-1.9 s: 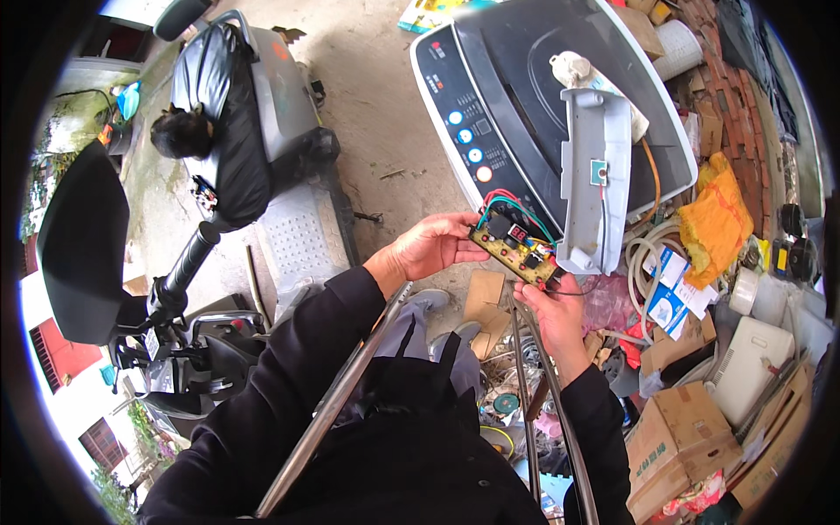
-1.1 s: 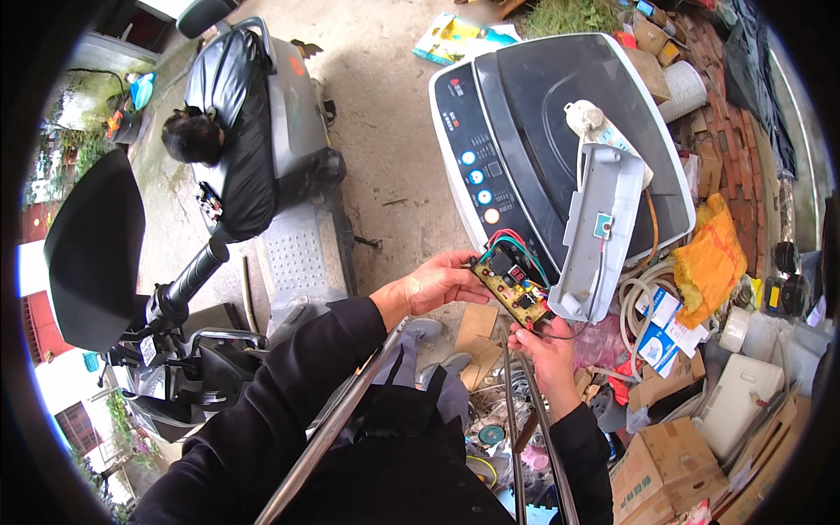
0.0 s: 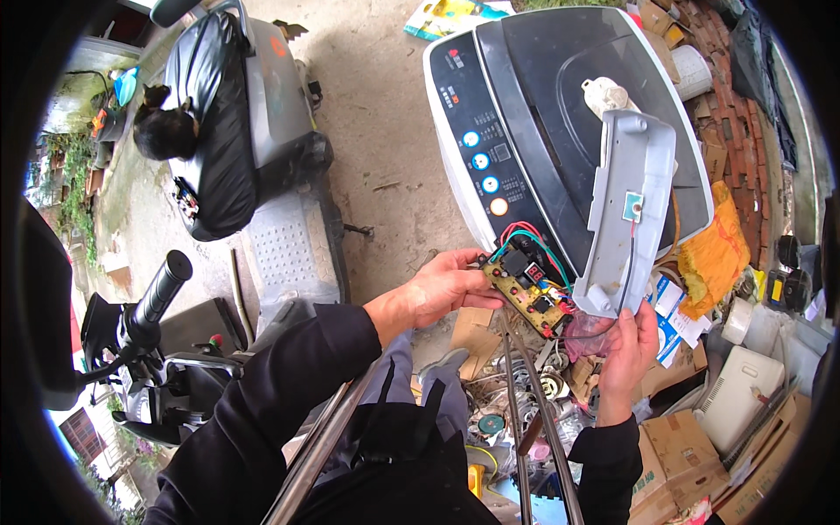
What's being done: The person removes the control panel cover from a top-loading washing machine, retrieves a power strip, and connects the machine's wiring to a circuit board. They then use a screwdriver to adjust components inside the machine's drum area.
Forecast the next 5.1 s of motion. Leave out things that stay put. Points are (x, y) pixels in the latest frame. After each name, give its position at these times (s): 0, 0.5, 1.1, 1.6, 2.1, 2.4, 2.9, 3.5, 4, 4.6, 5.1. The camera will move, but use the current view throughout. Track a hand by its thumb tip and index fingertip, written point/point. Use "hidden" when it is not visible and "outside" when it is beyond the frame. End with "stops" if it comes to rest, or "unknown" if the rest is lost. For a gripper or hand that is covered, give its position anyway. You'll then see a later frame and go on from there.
right hand: (628, 310)/(629, 290) (622, 302)/(623, 283) (630, 311)/(617, 299) (543, 351)/(539, 346) (535, 346)/(529, 342) (532, 346)/(528, 337) (533, 344)/(528, 337) (533, 344)/(531, 335) (535, 343)/(534, 334) (536, 344)/(536, 331) (545, 344)/(540, 320)

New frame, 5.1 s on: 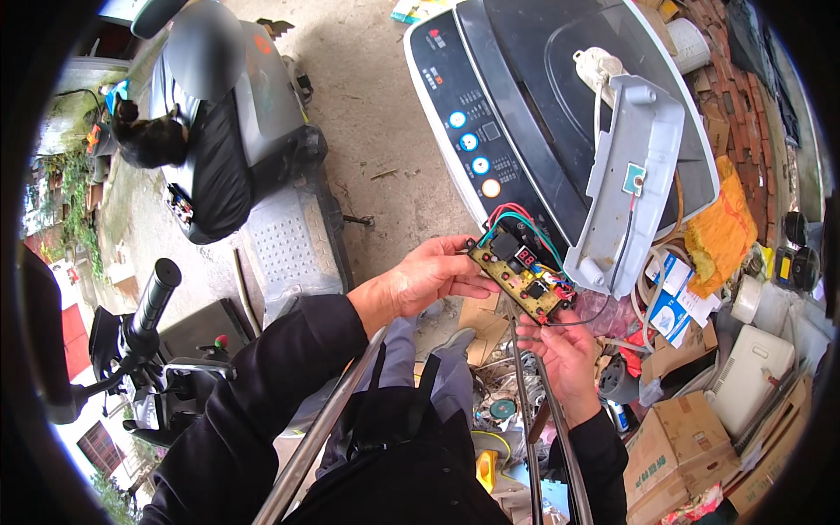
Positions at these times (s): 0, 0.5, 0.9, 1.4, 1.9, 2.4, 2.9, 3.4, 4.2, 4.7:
left hand: (479, 266)/(495, 251) (479, 265)/(494, 249) (478, 265)/(496, 251) (480, 267)/(495, 252) (488, 285)/(503, 264) (505, 282)/(505, 265) stops
right hand: (547, 330)/(541, 304) (545, 330)/(541, 304) (542, 328)/(540, 304) (542, 319)/(543, 303) (549, 306)/(547, 308) (531, 320)/(543, 306) stops

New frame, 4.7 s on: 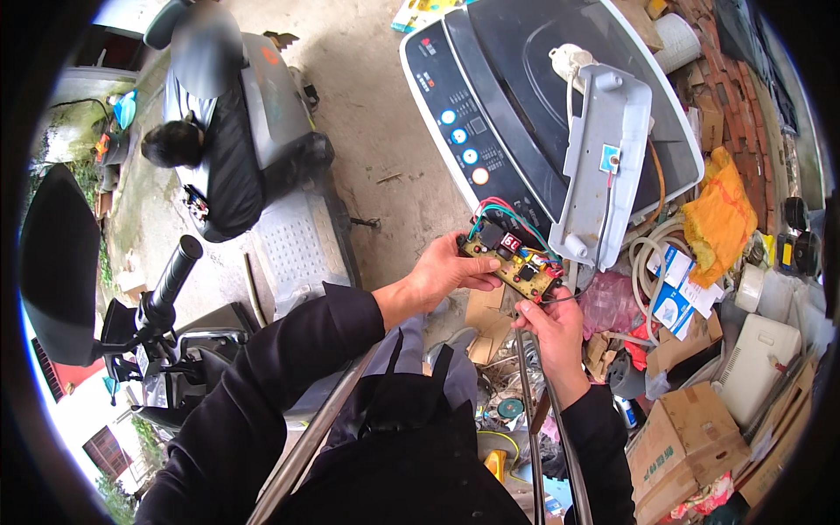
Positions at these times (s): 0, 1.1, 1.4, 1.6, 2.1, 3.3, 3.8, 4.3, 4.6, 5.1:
yellow circuit board with wires: (512, 260) (510, 257) (513, 259) (514, 257) (514, 259) (509, 256) (514, 256) (510, 256) (507, 256) (495, 247)
left hand: (497, 259)/(496, 251) (495, 257)/(497, 248) (496, 258)/(496, 249) (497, 258)/(497, 249) (499, 259)/(499, 247) (496, 260)/(495, 244) (499, 270)/(500, 243) (490, 265)/(499, 251) (487, 265)/(496, 251) (473, 251)/(480, 243)
right hand: (526, 302)/(533, 288) (525, 299)/(532, 285) (526, 298)/(532, 285) (527, 298)/(533, 285) (526, 298)/(533, 285) (525, 298)/(532, 284) (523, 274)/(533, 267) (518, 295)/(532, 275) (548, 310)/(550, 293) (537, 314)/(536, 305)

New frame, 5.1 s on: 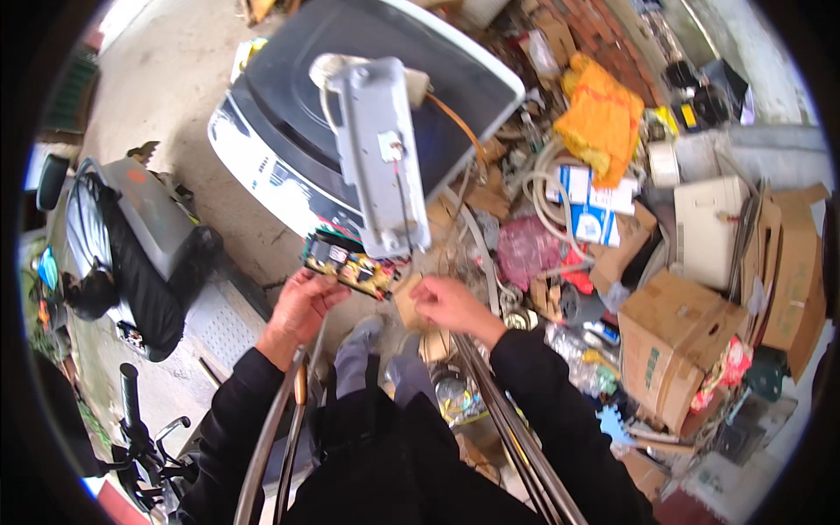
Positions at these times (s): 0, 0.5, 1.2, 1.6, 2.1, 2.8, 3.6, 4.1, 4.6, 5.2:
yellow circuit board with wires: (349, 266) (349, 268) (358, 269) (365, 257) (375, 254) (374, 255) (377, 253) (378, 252) (377, 248) (376, 244)
gray plastic panel cover: (383, 157) (383, 157) (386, 168) (425, 135) (442, 136) (445, 147) (466, 144) stops
left hand: (331, 280)/(335, 269) (330, 279)/(335, 269) (339, 281)/(344, 268) (343, 273)/(349, 259) (355, 264)/(357, 249) (356, 265)/(357, 252) (360, 264)/(364, 251) (360, 267)/(364, 253) (356, 258)/(358, 250) (352, 250)/(354, 247)
right hand: (423, 305)/(420, 297) (475, 188)/(472, 189) (418, 195)/(425, 186) (449, 173)/(441, 158) (463, 166)/(459, 142) (469, 174)/(468, 155) (486, 166)/(487, 144) (484, 163)/(484, 141) (482, 162)/(484, 141) (479, 165)/(478, 147)

